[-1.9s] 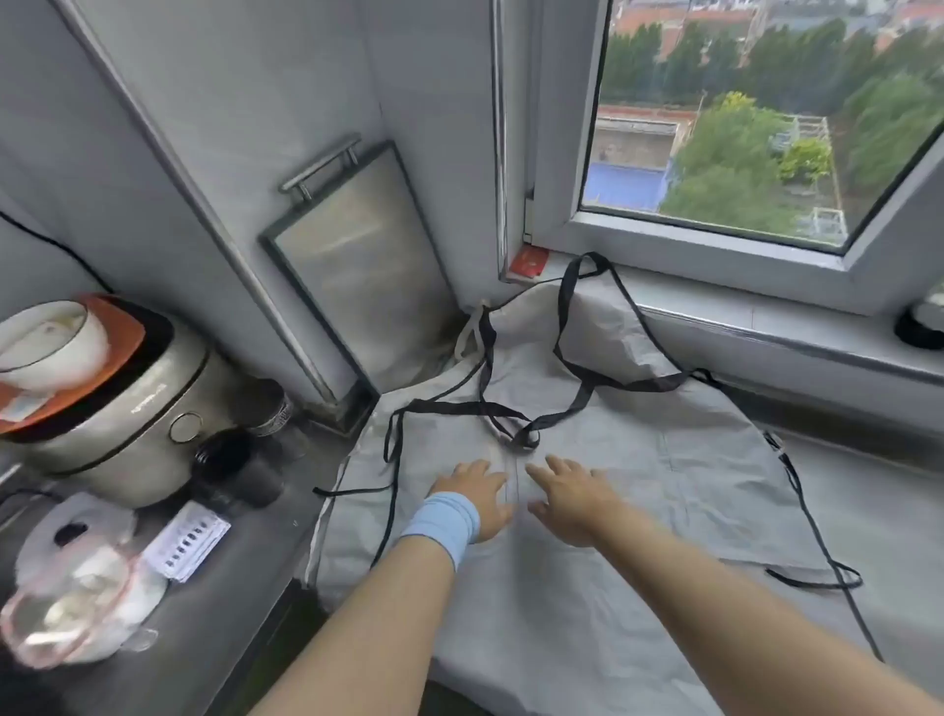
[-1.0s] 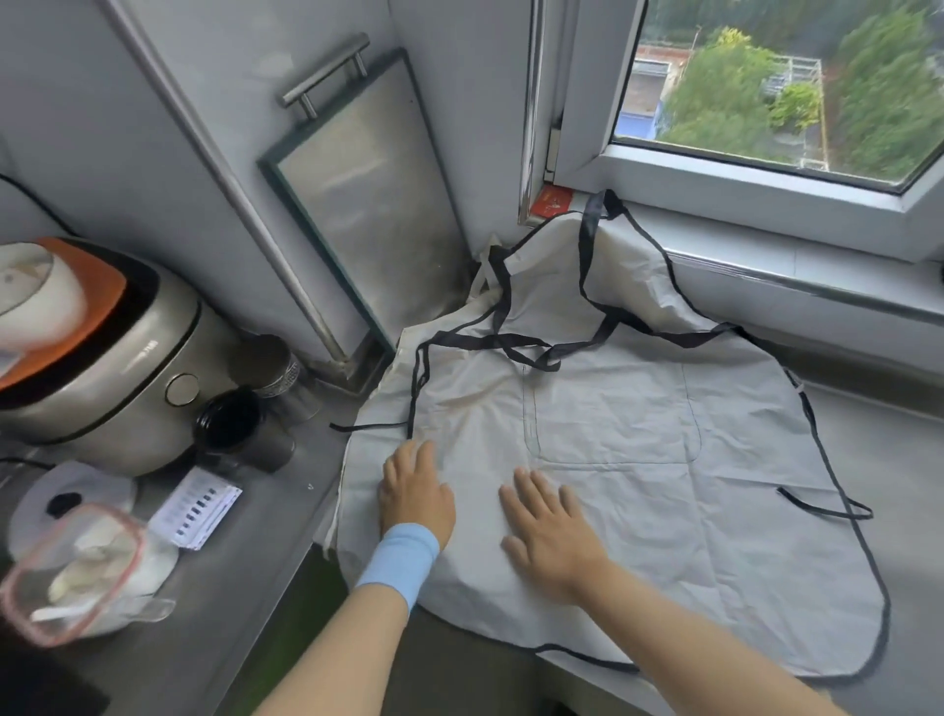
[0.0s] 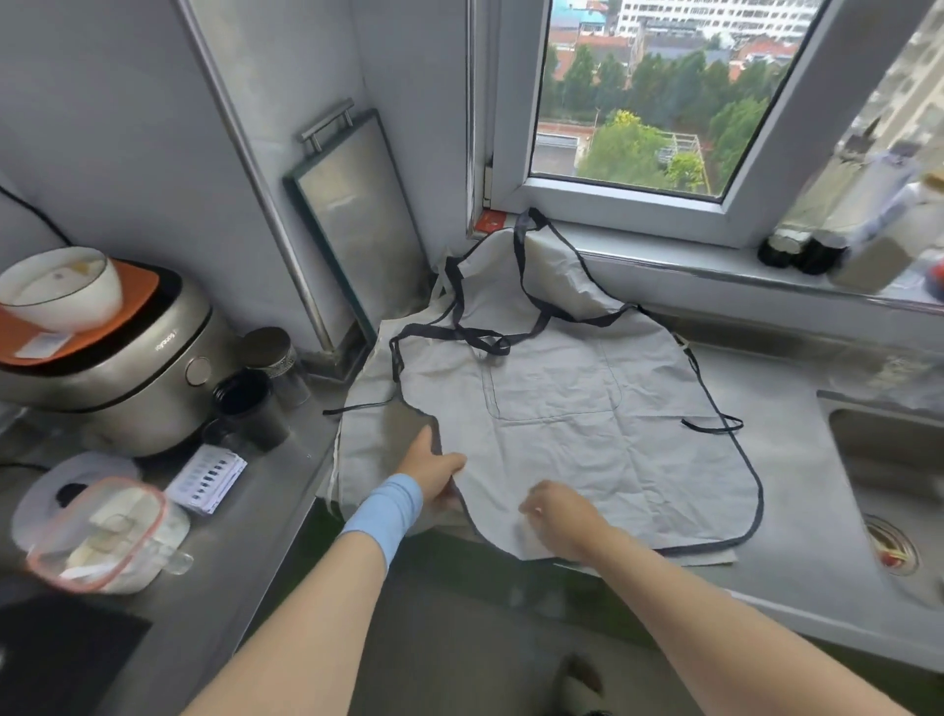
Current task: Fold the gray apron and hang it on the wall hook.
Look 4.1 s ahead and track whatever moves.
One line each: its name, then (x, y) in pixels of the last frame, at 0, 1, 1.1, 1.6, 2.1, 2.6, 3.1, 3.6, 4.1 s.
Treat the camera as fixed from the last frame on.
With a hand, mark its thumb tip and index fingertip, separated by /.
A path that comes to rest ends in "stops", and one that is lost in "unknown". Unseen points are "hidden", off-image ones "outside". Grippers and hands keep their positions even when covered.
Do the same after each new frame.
gray apron with black trim and straps: (561, 413) (595, 411) (594, 415) (568, 409) (565, 402) (579, 409) (584, 412) (584, 406) (566, 379)
left hand: (459, 458)/(454, 435) (571, 468)/(567, 435) (565, 463)/(562, 448) (509, 372)/(511, 362) (542, 353)/(543, 359) (592, 340)/(597, 345) (583, 383)/(588, 388) (563, 348)/(582, 352) (478, 350)/(476, 354)
right hand: (536, 515)/(525, 518) (627, 458)/(600, 430) (619, 452)/(606, 444) (549, 366)/(535, 354) (572, 328)/(560, 325) (621, 351)/(616, 356) (625, 393)/(620, 389) (615, 343)/(601, 345) (474, 318)/(477, 319)

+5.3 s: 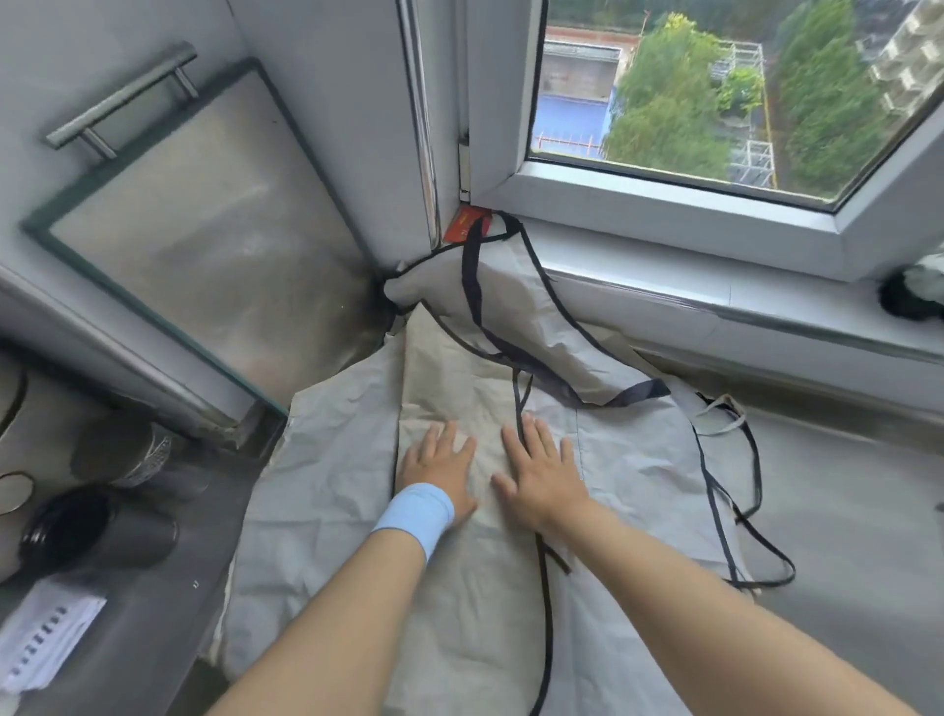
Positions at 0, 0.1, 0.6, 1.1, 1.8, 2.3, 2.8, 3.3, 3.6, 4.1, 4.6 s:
gray apron with black trim and straps: (538, 458) (537, 467) (551, 505) (599, 523) (563, 508) (573, 515) (519, 504) (482, 475) (486, 461) (481, 437) (488, 431)
left hand: (474, 493)/(471, 432) (482, 492)/(481, 433) (676, 554)/(686, 536) (705, 497)/(722, 518) (640, 552)/(635, 515) (629, 487)/(634, 490) (513, 465)/(521, 472) (432, 423)/(436, 391) (485, 425)/(474, 381) (481, 355)/(466, 343) (473, 349)/(479, 327)
right hand: (495, 473)/(507, 425) (520, 472)/(518, 427) (758, 590)/(742, 571) (770, 536)/(758, 518) (733, 564)/(729, 552) (655, 521)/(633, 533) (630, 452)/(641, 378) (528, 399)/(495, 374) (538, 402)/(505, 364) (488, 342)/(490, 341) (557, 384)/(561, 382)

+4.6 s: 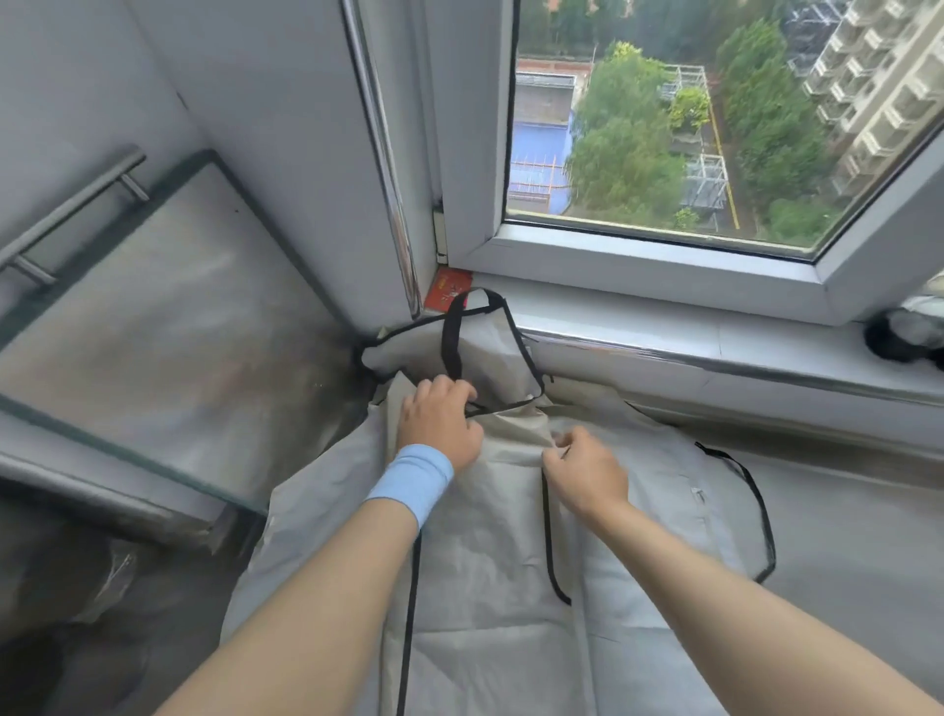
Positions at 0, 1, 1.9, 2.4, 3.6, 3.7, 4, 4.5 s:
gray apron with black trim and straps: (487, 509) (536, 509) (519, 545) (538, 553) (510, 527) (512, 517) (503, 513) (500, 522)
left hand: (464, 423)/(469, 397) (522, 366)/(519, 342) outside/(548, 670) outside (513, 601)/(529, 552) (526, 643)/(537, 587) (507, 636)/(501, 568) (526, 715)/(522, 628)
right hand: (554, 451)/(558, 446) (591, 434)/(583, 418) outside/(558, 639) outside (590, 540)/(563, 500) (577, 543)/(576, 482) (581, 657)/(558, 589) (604, 681)/(594, 665)

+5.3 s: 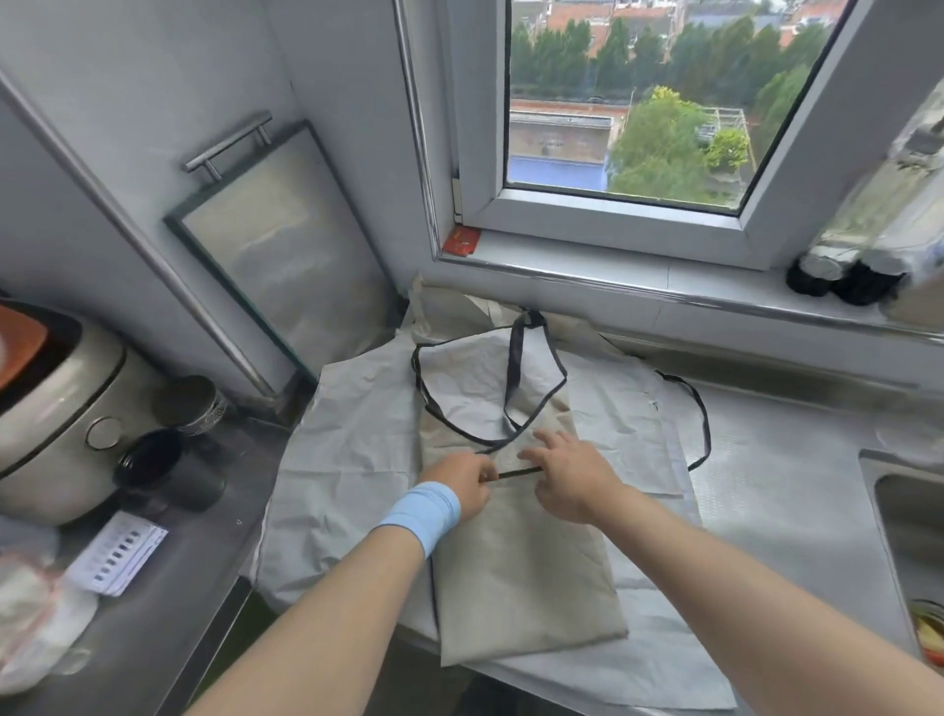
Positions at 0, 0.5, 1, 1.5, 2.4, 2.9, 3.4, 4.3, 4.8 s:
gray apron with black trim and straps: (509, 495) (507, 480) (499, 463) (503, 454) (500, 435) (508, 440) (512, 430) (518, 449) (508, 436)
left hand: (486, 487)/(496, 477) (457, 400)/(473, 403) (487, 414)/(494, 408) (448, 318)/(440, 313) (468, 321)/(484, 319) (539, 352)/(564, 359) (537, 347)/(548, 355) (419, 405)/(418, 413) (416, 374)/(427, 378)
right hand: (542, 482)/(520, 455) (510, 409)/(521, 411) (503, 306)/(507, 315) (483, 407)/(499, 393) (550, 351)/(546, 361) (558, 402)/(561, 390) (555, 379)/(559, 369) (533, 387)/(527, 381) (451, 343)/(438, 311)

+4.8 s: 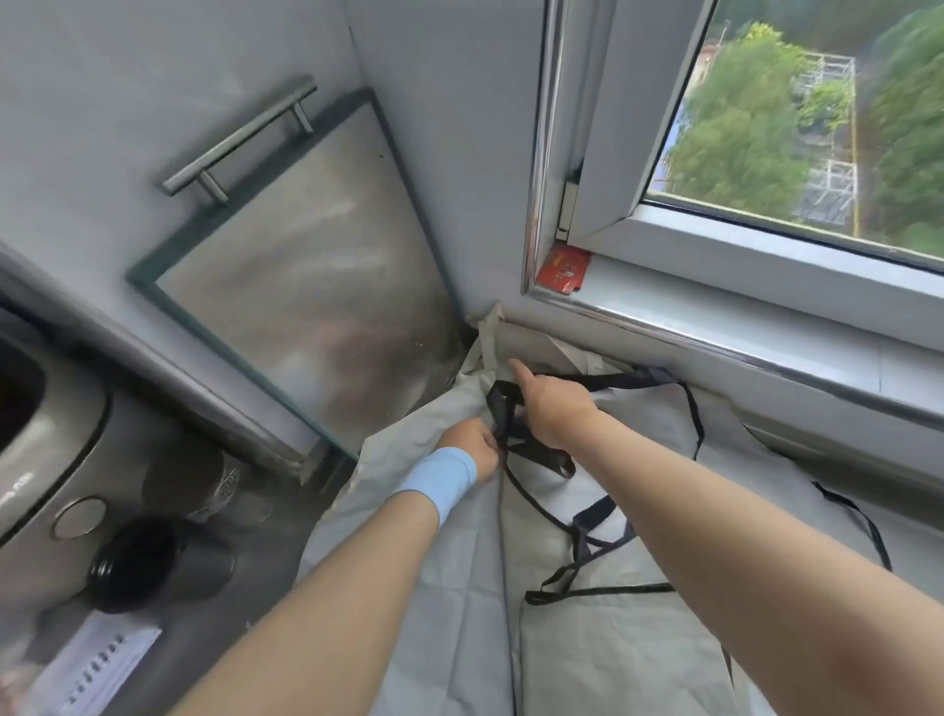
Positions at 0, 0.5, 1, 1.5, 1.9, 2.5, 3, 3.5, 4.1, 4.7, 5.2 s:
gray apron with black trim and straps: (605, 568) (589, 547) (599, 587) (602, 598) (609, 600) outside (649, 633) (659, 612) (639, 602) (651, 629) (658, 626)
left hand: (484, 454)/(498, 459) (503, 450)/(487, 454) (541, 589)/(550, 551) outside/(588, 711) outside/(587, 711) (565, 656)/(563, 652) (579, 534)/(580, 478) (662, 609)/(662, 529) (611, 609)/(622, 544) outside/(613, 610) outside/(610, 670)
right hand: (532, 409)/(518, 360) (559, 404)/(532, 351) (638, 602)/(609, 554) outside outside (718, 675)/(722, 678) (728, 574)/(729, 584) (731, 574)/(723, 525) (674, 609)/(685, 550) outside/(663, 687) outside/(678, 702)

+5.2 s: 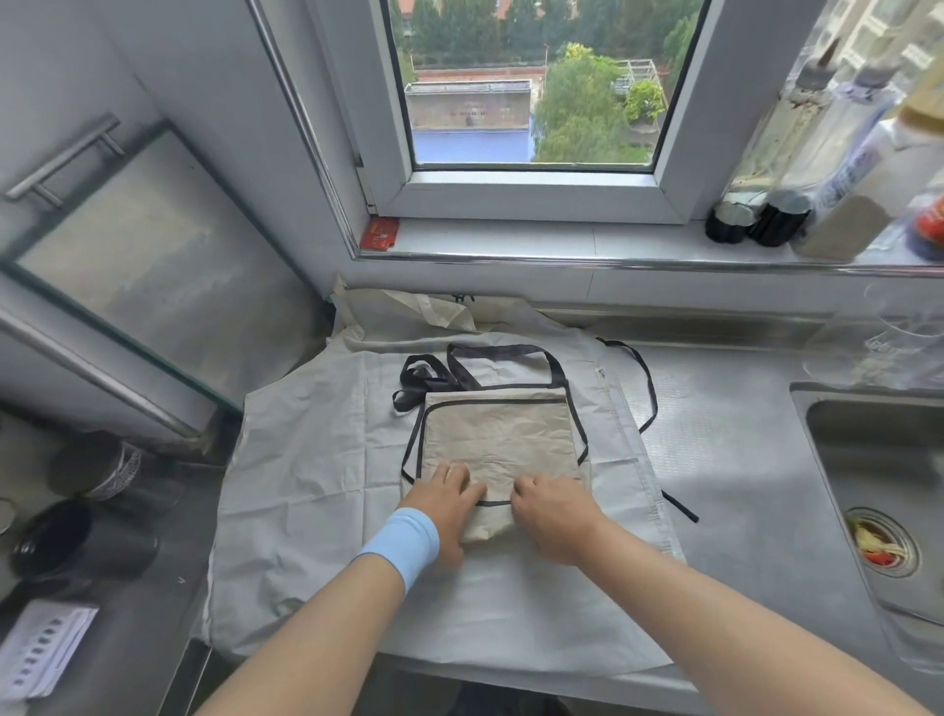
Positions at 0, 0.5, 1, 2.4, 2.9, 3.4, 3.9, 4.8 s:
gray apron with black trim and straps: (496, 450) (501, 479) (497, 463) (498, 469) (492, 462) (491, 458) (496, 456) (490, 436)
left hand: (454, 544)/(474, 495) (470, 481)/(474, 471) (478, 471)/(494, 442) (485, 524)/(481, 491) (450, 476)/(442, 477) (502, 504)/(505, 462) (475, 498)/(475, 455) (483, 455)/(498, 433)
right hand: (534, 517)/(521, 496) (543, 458)/(545, 460) (534, 431)/(533, 423) (527, 499)/(534, 487) (521, 453)/(534, 449) (523, 457)/(516, 418) (531, 460)/(527, 460) (510, 422)/(500, 411)

